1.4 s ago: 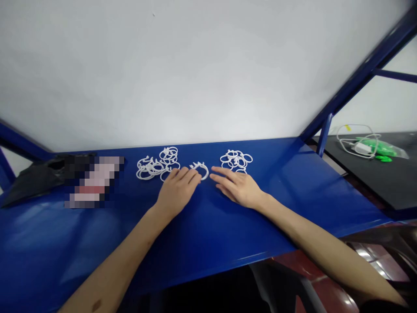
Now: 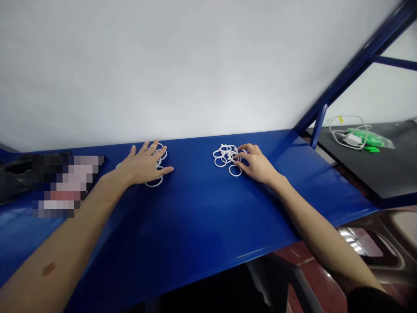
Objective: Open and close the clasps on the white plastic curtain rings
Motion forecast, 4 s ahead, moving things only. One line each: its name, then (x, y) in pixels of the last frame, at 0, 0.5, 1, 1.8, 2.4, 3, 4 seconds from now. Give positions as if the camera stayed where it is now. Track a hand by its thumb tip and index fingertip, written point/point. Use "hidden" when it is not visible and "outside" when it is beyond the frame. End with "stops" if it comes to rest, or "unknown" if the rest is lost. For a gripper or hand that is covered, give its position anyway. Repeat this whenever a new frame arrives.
bunch of white curtain rings: (235, 170) (235, 170) (236, 169) (236, 169) (211, 185) (207, 180) (212, 184)
white curtain ring: (220, 162) (220, 162) (220, 162) (220, 162) (220, 162) (220, 169) (216, 173)
left hand: (171, 167)/(165, 147) (176, 172)/(173, 157) (217, 194)/(219, 187) (214, 195)/(218, 188) (215, 192)/(211, 199) (207, 188)/(208, 189) (206, 187)/(213, 188)
right hand: (236, 161)/(234, 159) (237, 164)/(239, 166) (232, 166)/(240, 168) (235, 175)/(236, 174) (216, 197)/(215, 194) (223, 175)/(221, 177) (221, 183)/(217, 182)

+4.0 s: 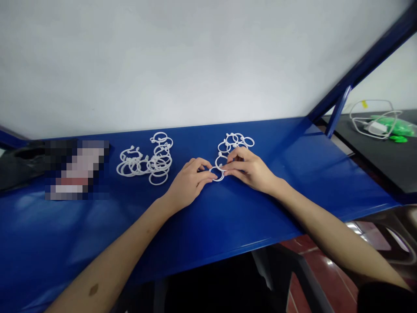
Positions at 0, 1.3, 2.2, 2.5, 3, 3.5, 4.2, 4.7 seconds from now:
bunch of white curtain rings: (217, 174) (215, 172) (184, 156) stops
white curtain ring: (222, 163) (216, 172) (184, 156) (184, 156) hidden hidden hidden hidden
bunch of white curtain rings: hidden (232, 148) (232, 148) (239, 150) (238, 159) (248, 154) (225, 150) (233, 153)
left hand: (210, 177)/(217, 178) (218, 181)/(210, 185) (186, 160)/(181, 160) (187, 157)/(184, 158) (208, 171)/(208, 170) (209, 173)/(210, 171) stops
right hand: (226, 173)/(222, 172) (220, 180)/(223, 183) (243, 153)/(243, 145) (243, 154)/(242, 154) (239, 170)/(239, 165) (249, 160)/(250, 161) (224, 152)/(224, 152) (234, 157)/(234, 158)

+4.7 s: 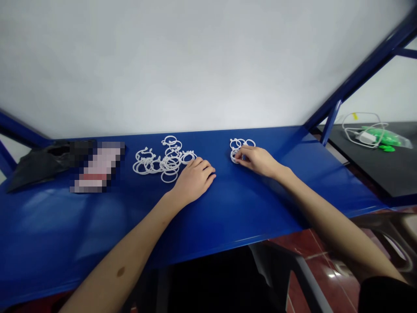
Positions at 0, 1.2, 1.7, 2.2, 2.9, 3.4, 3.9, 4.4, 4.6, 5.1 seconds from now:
bunch of white curtain rings: (236, 156) (231, 164) (220, 181) stops
right hand: (237, 160)/(236, 161) (234, 170)/(232, 168) (225, 187)/(222, 183) (227, 187)/(221, 185) (226, 186)/(222, 182) (226, 186)/(222, 181) (227, 192)/(222, 181) (228, 187)/(223, 182) (227, 189)/(222, 182) (227, 191)/(223, 183)

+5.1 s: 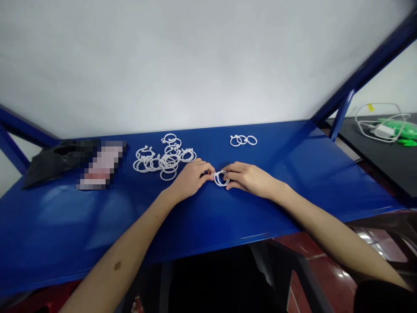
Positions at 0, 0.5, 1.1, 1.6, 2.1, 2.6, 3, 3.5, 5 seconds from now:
bunch of white curtain rings: (222, 178) (220, 178) (221, 176) (221, 170) (221, 171) (223, 168) (220, 166) (220, 168) (154, 151)
left hand: (212, 174)/(213, 176) (211, 173)/(215, 175) (213, 170)/(217, 167) (222, 178)/(221, 181) (221, 179)/(218, 184) (224, 174)/(220, 179) (219, 172)/(217, 179) (221, 177)/(215, 183) (163, 149)/(164, 148)
right hand: (225, 189)/(223, 181) (222, 191)/(224, 181) (223, 183)/(224, 181) (225, 171)/(224, 170) (224, 178)/(227, 180) (224, 175)/(228, 178) (224, 173)/(226, 178) (221, 179)/(225, 180) (253, 146)/(252, 145)

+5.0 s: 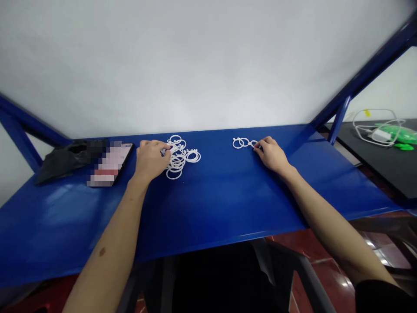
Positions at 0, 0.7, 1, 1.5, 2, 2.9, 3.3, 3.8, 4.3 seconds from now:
bunch of white curtain rings: (246, 143) (238, 142) (235, 142) (243, 141) (242, 142) (219, 173) (217, 174) (221, 171) (220, 171)
left hand: (169, 150)/(170, 149) (187, 150)/(189, 151) (191, 153)/(193, 154) (205, 164)/(207, 165) (205, 166)/(206, 166) (212, 171)/(213, 173) (211, 171)/(211, 175) (218, 175)/(222, 170) (219, 178)/(218, 182)
right hand: (255, 149)/(254, 148) (235, 144)/(238, 145) (234, 144)/(237, 145) (243, 143)/(245, 145) (241, 147)/(243, 146) (217, 181)/(223, 180) (217, 185)/(222, 182) (222, 176)/(224, 177) (219, 181)/(225, 180)

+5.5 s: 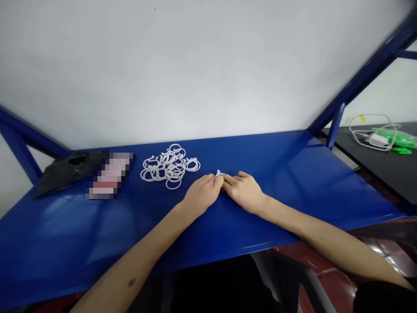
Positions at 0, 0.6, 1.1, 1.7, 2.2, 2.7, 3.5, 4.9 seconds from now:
bunch of white curtain rings: (192, 165) (192, 165) (192, 165) (192, 165) (192, 165) (192, 165) (192, 165) (203, 170)
bunch of white curtain rings: (220, 177) (202, 158) (174, 161) (170, 162) (170, 162) (170, 162) (170, 162) hidden
left hand: (217, 181)/(218, 189) (198, 167)/(204, 165) (182, 159)/(183, 158) (223, 192)/(226, 185) (222, 191)/(225, 185) (222, 191)/(226, 185) (222, 191)/(226, 185) (203, 171)/(202, 170)
right hand: (223, 183)/(224, 187) (221, 176)/(213, 165) (233, 165)/(233, 158) stops

